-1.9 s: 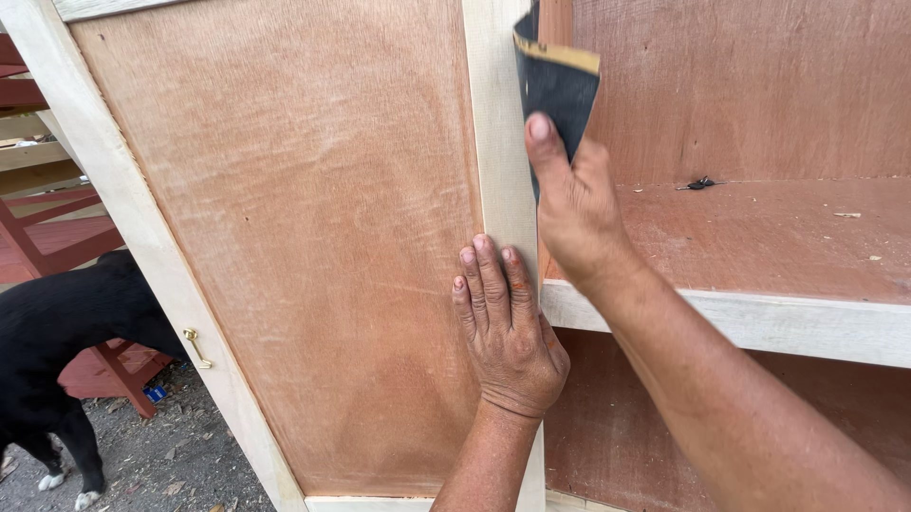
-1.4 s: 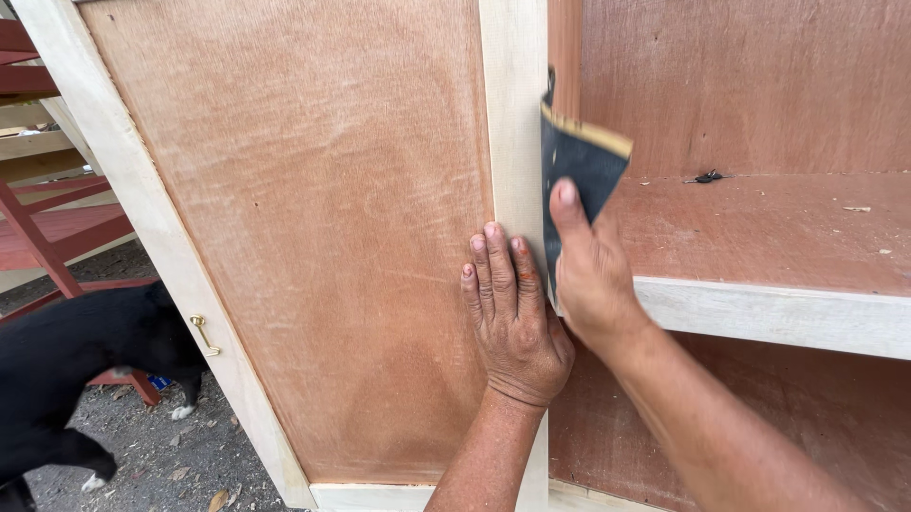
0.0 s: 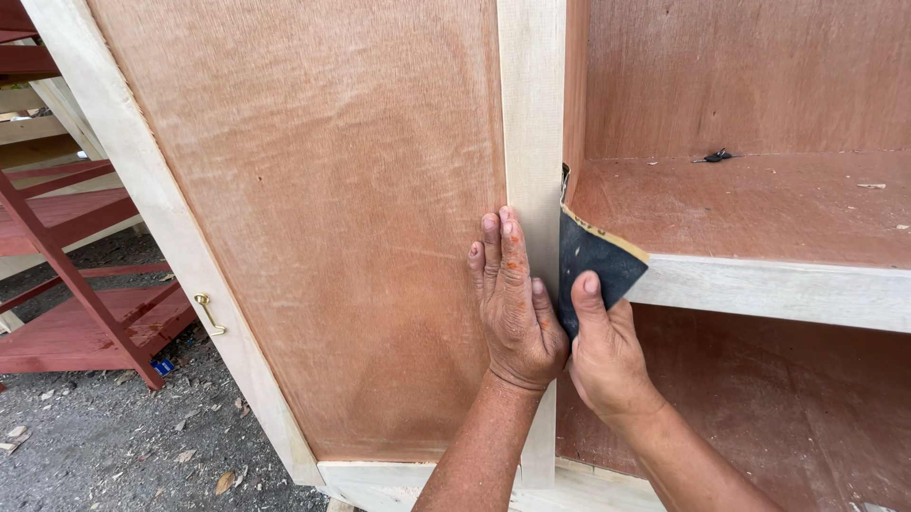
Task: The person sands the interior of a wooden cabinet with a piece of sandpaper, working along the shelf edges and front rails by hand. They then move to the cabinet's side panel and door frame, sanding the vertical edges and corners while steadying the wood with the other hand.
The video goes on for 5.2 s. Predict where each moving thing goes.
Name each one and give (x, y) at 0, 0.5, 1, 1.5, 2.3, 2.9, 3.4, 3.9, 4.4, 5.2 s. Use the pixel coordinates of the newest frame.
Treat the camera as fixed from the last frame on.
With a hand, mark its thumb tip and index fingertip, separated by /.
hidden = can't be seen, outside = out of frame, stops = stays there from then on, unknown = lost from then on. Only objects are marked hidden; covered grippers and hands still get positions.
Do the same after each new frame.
dark folded sandpaper sheet: (595, 266) (587, 309) (581, 347) (585, 360) (585, 365) (580, 393) (552, 408) (500, 491) (480, 492) (371, 456)
left hand: (530, 279)/(508, 222) (526, 282)/(510, 223) (526, 280)/(515, 226) (527, 280)/(517, 225) (527, 281)/(517, 227) (524, 294)/(520, 239) (494, 333)/(499, 271) (442, 349)/(454, 299) (436, 373)/(453, 318) (286, 430)/(263, 391)
right hand: (595, 263)/(563, 240) (584, 326)/(553, 326) (576, 359)/(554, 361) (579, 367)/(551, 365) (571, 379)/(550, 374) (562, 392)/(541, 387) (534, 413)/(533, 363) outside/(442, 490) outside/(429, 497) outside/(310, 503)

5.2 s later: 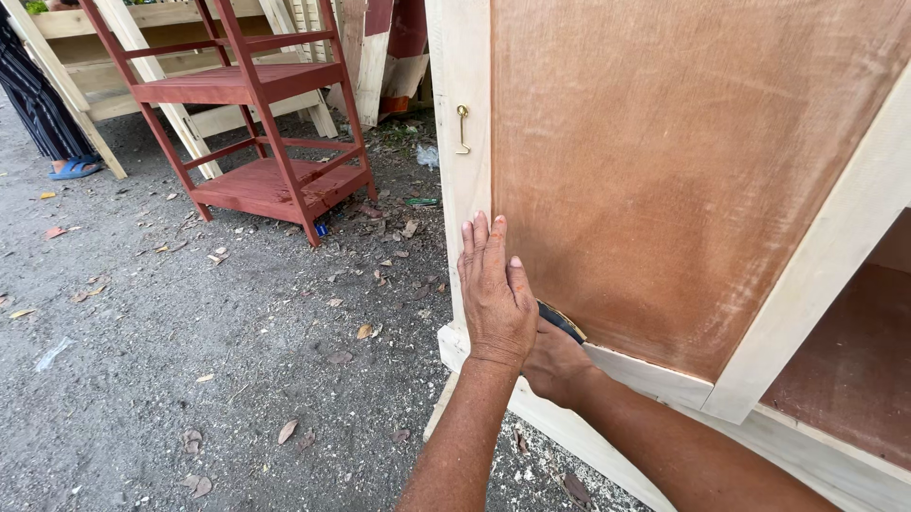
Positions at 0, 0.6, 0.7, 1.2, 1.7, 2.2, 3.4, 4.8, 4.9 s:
dark folded sandpaper sheet: (559, 321) (739, 395) (777, 368) (903, 193) outside outside (902, 247) (899, 250) (889, 228)
left hand: (512, 260)/(498, 216) (759, 190)/(770, 118) (787, 162)/(800, 87) outside outside outside outside outside outside
right hand: (516, 362)/(491, 346) (737, 417)/(684, 380) (771, 395)/(722, 358) (860, 243)/(885, 173) outside outside (907, 209)/(848, 233) outside/(847, 247) outside/(825, 255)

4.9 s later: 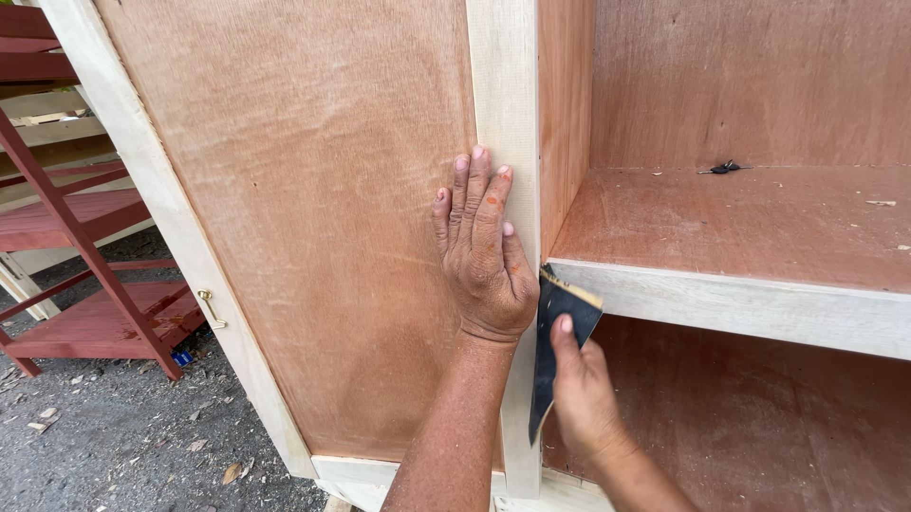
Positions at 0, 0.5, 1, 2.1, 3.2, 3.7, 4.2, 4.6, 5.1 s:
dark folded sandpaper sheet: (561, 330) (565, 226) (550, 223) (533, 183) (541, 350) (681, 286) (684, 278) (690, 306) (667, 302)
left hand: (497, 224)/(507, 167) (492, 225)/(506, 171) (487, 217)/(476, 164) (454, 235)/(458, 172) (451, 246)/(467, 191) (553, 204)/(519, 130) (544, 195)/(528, 134) stops
right hand: (568, 330)/(537, 353) (558, 220)/(528, 205) (533, 232)/(541, 176) (518, 240)/(528, 179) (516, 381)/(482, 347) (650, 324)/(604, 279) (643, 314)/(594, 267) (644, 349)/(600, 313) (617, 353)/(573, 316)

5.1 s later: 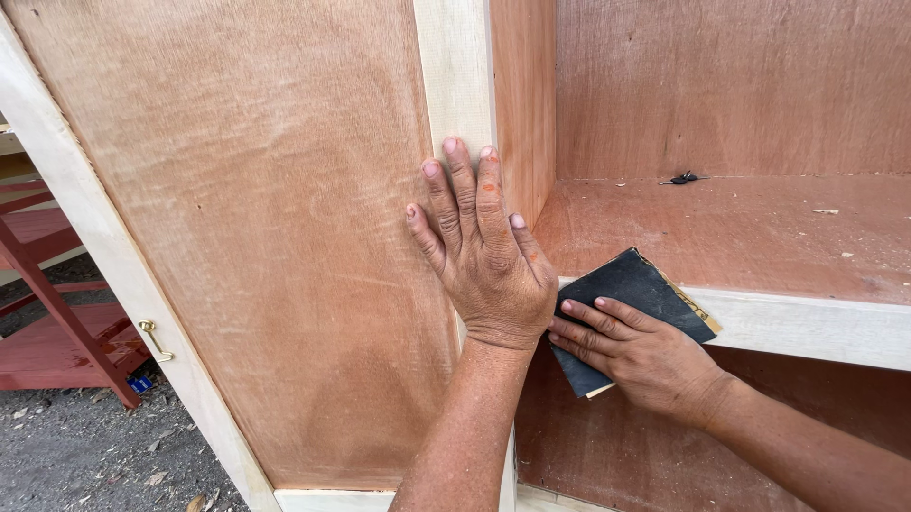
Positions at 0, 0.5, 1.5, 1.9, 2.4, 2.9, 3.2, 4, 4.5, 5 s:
dark folded sandpaper sheet: (629, 316) (617, 309) (636, 314) (605, 309) (606, 286) (613, 278) (648, 293) (697, 309) (770, 320) (554, 299)
left hand: (505, 213)/(484, 153) (509, 215)/(483, 154) (515, 213)/(484, 152) (517, 211)/(487, 152) (519, 212)/(486, 152) (520, 211)/(487, 150) (527, 211)/(486, 152) (520, 215)/(487, 153) (531, 213)/(490, 151) (471, 222)/(472, 154)
right hand: (583, 369)/(538, 333) (579, 360)/(537, 326) (608, 364)/(554, 332) (588, 369)/(547, 335) (576, 345)/(543, 316) (571, 333)/(544, 293) (609, 331)/(561, 278) (638, 351)/(620, 308) (703, 344)/(692, 303) (531, 329)/(528, 280)

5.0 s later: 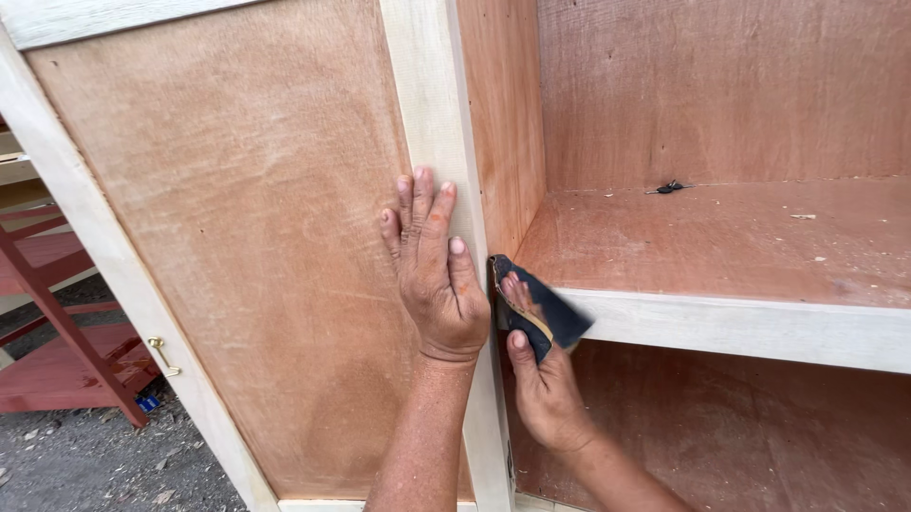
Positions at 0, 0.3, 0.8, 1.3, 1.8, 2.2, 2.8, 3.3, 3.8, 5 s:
dark folded sandpaper sheet: (537, 309) (493, 191) (484, 85) (489, 49) outside (487, 35) (489, 79) (477, 68) (491, 77) (504, 182)
left hand: (450, 240)/(449, 178) (440, 246)/(434, 190) (424, 176)/(434, 131) outside outside outside outside outside outside outside
right hand: (515, 337)/(513, 291) (489, 198)/(479, 160) (475, 109)/(463, 63) (474, 27)/(472, 28) outside (473, 1)/(481, 56) (483, 34)/(462, 108) (470, 15)/(453, 93) (485, 35)/(473, 111) (491, 162)/(492, 193)

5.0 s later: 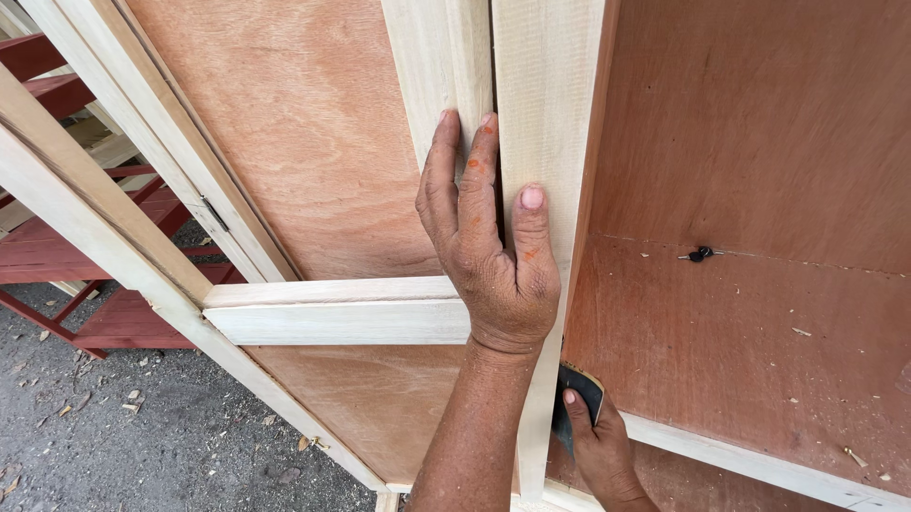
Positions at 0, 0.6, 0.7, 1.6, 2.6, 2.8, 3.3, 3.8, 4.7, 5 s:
dark folded sandpaper sheet: (575, 398) (569, 416) (571, 399) (583, 348) (579, 353) (588, 304) (583, 323) (579, 362) (574, 370) (569, 421)
right hand: (568, 392)/(563, 388) (558, 380)/(552, 369) (561, 375)/(557, 365) (566, 345)/(562, 339) (566, 318)/(564, 311) (572, 305)/(567, 298) (572, 298)/(567, 290) (565, 311)/(560, 305) (601, 366)/(571, 345) (560, 398)/(554, 421)

